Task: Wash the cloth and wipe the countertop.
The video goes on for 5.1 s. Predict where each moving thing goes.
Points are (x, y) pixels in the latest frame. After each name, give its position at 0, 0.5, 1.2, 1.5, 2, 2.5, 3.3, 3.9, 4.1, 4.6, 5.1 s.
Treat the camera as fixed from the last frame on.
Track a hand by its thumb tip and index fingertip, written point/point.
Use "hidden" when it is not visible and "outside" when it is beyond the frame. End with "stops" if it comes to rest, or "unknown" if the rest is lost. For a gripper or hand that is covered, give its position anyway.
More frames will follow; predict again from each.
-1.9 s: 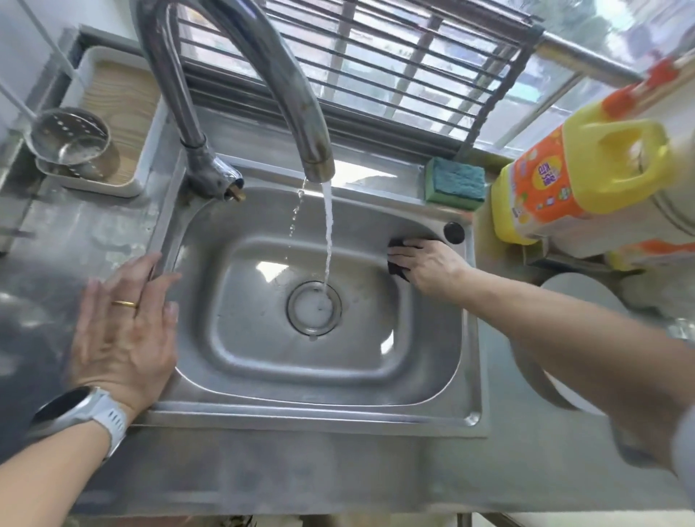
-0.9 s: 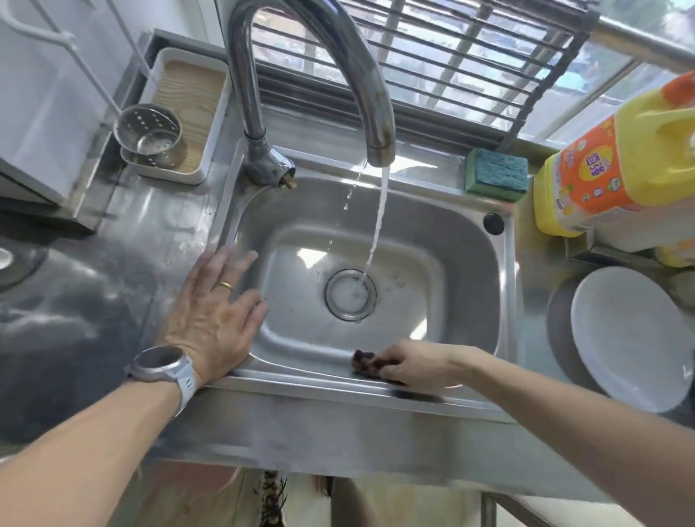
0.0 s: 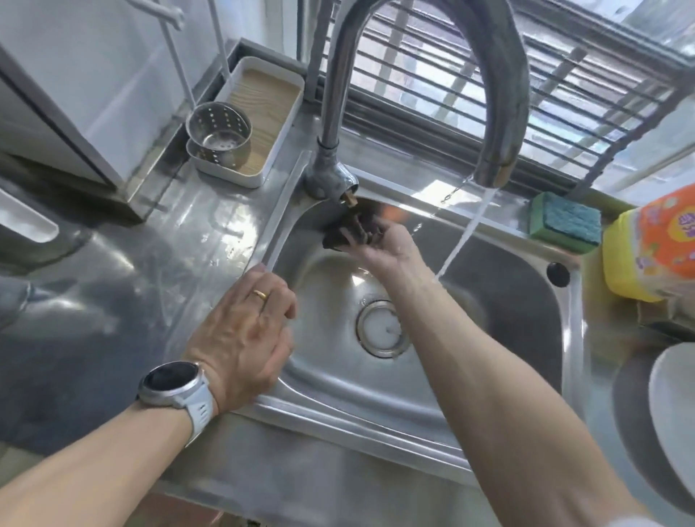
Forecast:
dark brown cloth: (356, 228) (412, 246) (437, 372) (428, 311) (307, 336) (290, 348) (442, 366) (427, 331) (395, 284) (385, 390) (312, 370)
left hand: (285, 327)/(287, 316) (285, 323)/(290, 315) (288, 318)/(291, 311) (283, 320)/(288, 318) (279, 319)/(287, 317) (281, 316)/(289, 311) (280, 315)/(287, 313) (281, 314)/(287, 314) (278, 317)/(287, 315) stops
right hand: (361, 224)/(359, 217) (408, 232)/(403, 231) (445, 396)/(435, 355) (440, 341)/(424, 301) (316, 356)/(299, 324) (294, 360)/(283, 354) (457, 386)/(438, 368) (435, 338)/(427, 339) (414, 298)/(391, 283) (408, 402)/(386, 391) (325, 372)/(313, 386)

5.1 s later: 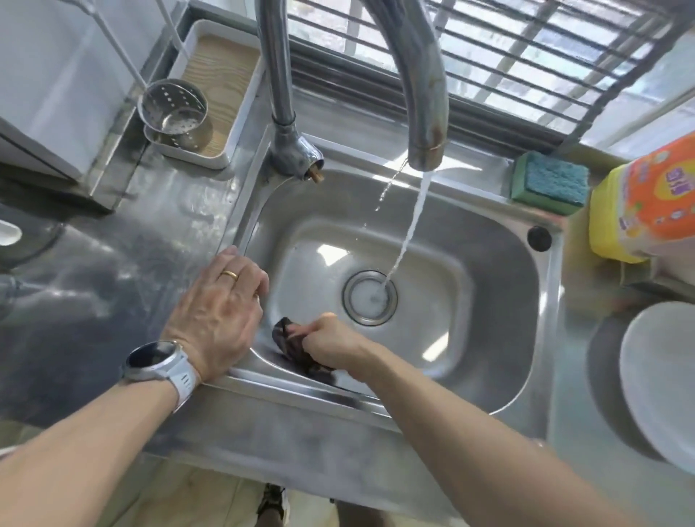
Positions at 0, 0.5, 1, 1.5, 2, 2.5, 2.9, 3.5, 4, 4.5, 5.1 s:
dark brown cloth: (293, 343) (467, 298) (388, 307) (384, 264) (396, 271) (394, 274) (395, 259) (414, 268) (405, 276) (372, 281) (380, 273)
left hand: (249, 297)/(260, 291) (247, 293)/(259, 292) (265, 297)/(273, 303) (388, 221)/(396, 246) (412, 239)/(410, 251) (379, 310)/(380, 286) (397, 227)/(411, 258) (415, 255)/(425, 249) (387, 239)/(388, 234) (368, 270)/(365, 274) (395, 303)/(388, 286)
right hand: (305, 344)/(295, 358) (465, 313)/(467, 314) (386, 281)/(379, 290) (410, 217)/(402, 245) (414, 237)/(409, 246) (407, 204)/(420, 201) (387, 279)/(378, 259) (397, 192)/(336, 245) (400, 259)/(367, 294) (370, 277)/(373, 276) (383, 275)/(387, 267)

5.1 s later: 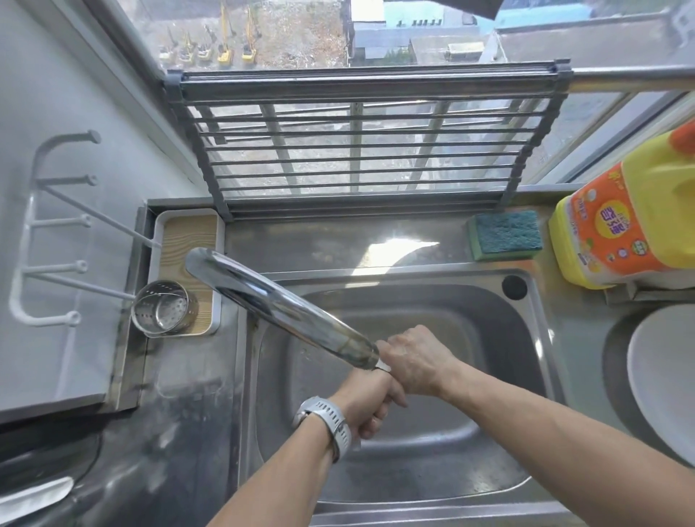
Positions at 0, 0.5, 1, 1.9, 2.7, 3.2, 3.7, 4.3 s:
dark brown cloth: (379, 379) (383, 376) (414, 369) (450, 402) (573, 513) (467, 505) (230, 312) (265, 314)
left hand: (401, 404)/(389, 392) (367, 358)/(357, 353) (294, 310)/(308, 308) (441, 406)/(439, 390) outside/(405, 438) outside/(258, 473) (95, 502)/(64, 444) (262, 396)/(259, 386)
right hand: (384, 370)/(386, 359) (400, 364)/(401, 357) (416, 405)/(426, 369) (440, 433)/(447, 390) outside (626, 488)/(600, 417) (378, 101)/(382, 53) (334, 263)/(353, 234)

